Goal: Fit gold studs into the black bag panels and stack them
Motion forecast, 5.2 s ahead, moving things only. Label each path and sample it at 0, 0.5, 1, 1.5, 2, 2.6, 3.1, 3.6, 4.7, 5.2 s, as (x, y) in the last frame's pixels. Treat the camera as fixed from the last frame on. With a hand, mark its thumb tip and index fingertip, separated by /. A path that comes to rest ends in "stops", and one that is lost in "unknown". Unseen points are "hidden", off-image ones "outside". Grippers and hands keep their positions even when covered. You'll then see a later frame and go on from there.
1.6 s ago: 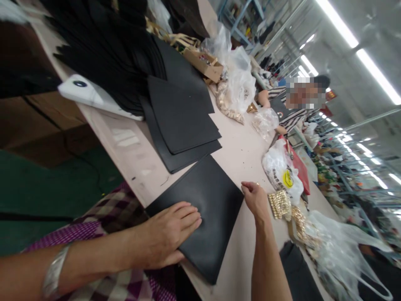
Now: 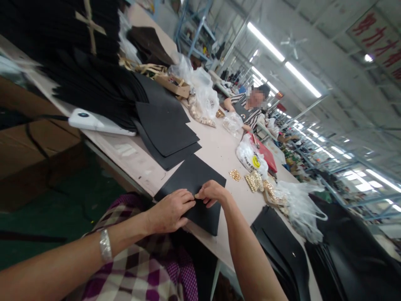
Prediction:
black bag panel: (194, 191) (195, 191) (193, 188) (216, 197) (285, 246) (286, 254) (284, 251) (287, 256) (286, 250) (277, 250)
single gold stud: (195, 197) (195, 197) (194, 197) (219, 209) (290, 247) (293, 267) (296, 267) (300, 274) (299, 267) (291, 274)
stack of studded black panels: (282, 253) (282, 253) (282, 253) (282, 253) (282, 253) (281, 256) (280, 253) (282, 258) (281, 251) (274, 248)
left hand: (187, 218)/(197, 207) (188, 222)/(196, 207) (186, 215)/(196, 207) (208, 217)/(224, 218) (268, 220)/(265, 209) (280, 221)/(266, 216) (276, 216)/(264, 207) (276, 227)/(269, 221) (279, 275)/(284, 242) unknown
right hand: (192, 199)/(201, 197) (193, 198)/(199, 198) (192, 198)/(199, 196) (236, 212)/(241, 199) (311, 262)/(312, 254) (316, 275)/(313, 288) (310, 269)/(311, 287) (308, 268)/(306, 285) (287, 216)/(286, 223) (286, 215)/(285, 221)

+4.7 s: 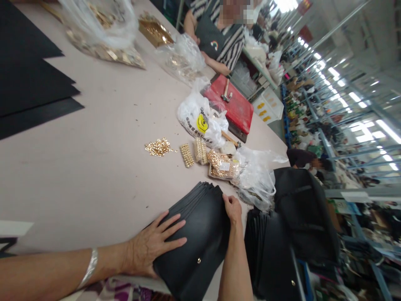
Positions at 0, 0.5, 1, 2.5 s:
single gold stud: (199, 261) (188, 267) (196, 270) (202, 261)
right hand: (225, 195)/(224, 200) (219, 196)/(219, 202) (226, 212)/(225, 212) (221, 256)/(219, 258)

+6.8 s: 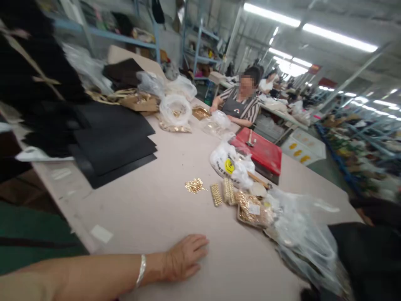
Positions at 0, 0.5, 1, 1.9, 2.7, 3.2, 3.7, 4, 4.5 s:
sheet of gold studs: (216, 195) (216, 195) (216, 195) (198, 207) (173, 193) (166, 198) (159, 203) (159, 207) (159, 208)
left hand: (196, 265)/(207, 253) (112, 192)/(122, 186) (108, 193)/(117, 184) (110, 196)/(120, 191) (160, 188)/(165, 193) (158, 187)/(158, 193) stops

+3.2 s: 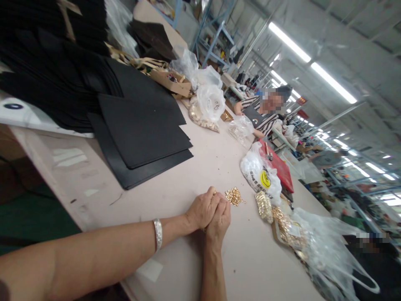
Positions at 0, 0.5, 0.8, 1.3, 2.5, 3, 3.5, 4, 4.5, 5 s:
sheet of gold studs: (217, 210) (209, 216) (209, 221) (208, 221) (210, 211) (209, 212) (225, 198) hidden hidden hidden
strip of gold studs: hidden hidden hidden hidden (220, 217) (253, 223) (258, 236) stops
left hand: (222, 197)/(219, 204) (221, 198)/(218, 206) (220, 196)/(217, 204) (220, 198)/(218, 206) (213, 184)/(214, 195) (221, 188)/(221, 200) (226, 193)/(221, 197) (222, 194)/(216, 204) (226, 202)/(218, 210) (224, 212)/(223, 215)
right hand: (224, 199)/(217, 196) (224, 202)/(217, 199) (226, 202)/(218, 203) (224, 202)/(218, 200) (232, 202)/(224, 208) (258, 220)/(259, 221) (226, 201)/(221, 196) (223, 204)/(215, 200) (228, 207)/(219, 202) (227, 209)/(218, 211)

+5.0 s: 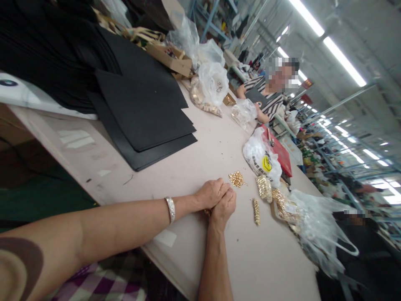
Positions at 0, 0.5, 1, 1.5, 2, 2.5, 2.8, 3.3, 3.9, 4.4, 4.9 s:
sheet of gold studs: hidden (224, 196) (223, 196) (220, 197) (219, 186) (219, 183) (218, 180) (222, 187) (228, 194) (219, 198) (223, 196)
strip of gold studs: hidden hidden hidden (225, 199) (231, 192) (226, 202) (238, 204) (252, 211) (257, 211) stops
left hand: (228, 192)/(227, 194) (229, 184)/(226, 189) (229, 185)/(226, 186) (224, 177)/(223, 183) (220, 172)/(219, 178) (220, 170)/(219, 177) (220, 168)/(219, 176) (231, 176)/(228, 178) (236, 186)/(232, 187) (229, 179)/(224, 188) (232, 186)/(227, 190)
right hand: (231, 188)/(223, 191) (235, 191)/(225, 189) (235, 188)/(226, 187) (238, 190)/(229, 194) (229, 185)/(230, 188) (237, 187)/(233, 194) (249, 194)/(243, 197) (253, 209)/(251, 212) (245, 189)/(236, 188) (230, 185)/(223, 183) (222, 183)/(217, 183)

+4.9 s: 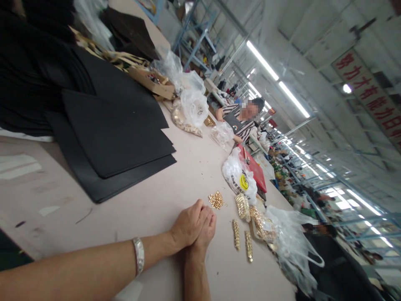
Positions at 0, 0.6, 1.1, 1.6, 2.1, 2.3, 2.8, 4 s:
sheet of gold studs: (203, 224) (208, 220) (208, 220) (203, 217) (209, 209) (211, 207) (209, 222) (195, 210)
left hand: (212, 212)/(207, 217) (209, 204)/(207, 211) (210, 207)/(208, 214) (205, 199)/(203, 206) (214, 213)/(212, 208) (214, 212)/(212, 206) (211, 208)/(208, 205) (201, 200)/(203, 207)
right hand: (202, 208)/(196, 209) (219, 211)/(210, 209) (218, 212)/(210, 209) (216, 208)/(210, 211) (217, 209)/(208, 212) (217, 207)/(210, 210) (221, 213)/(216, 214) (242, 189)/(243, 189)

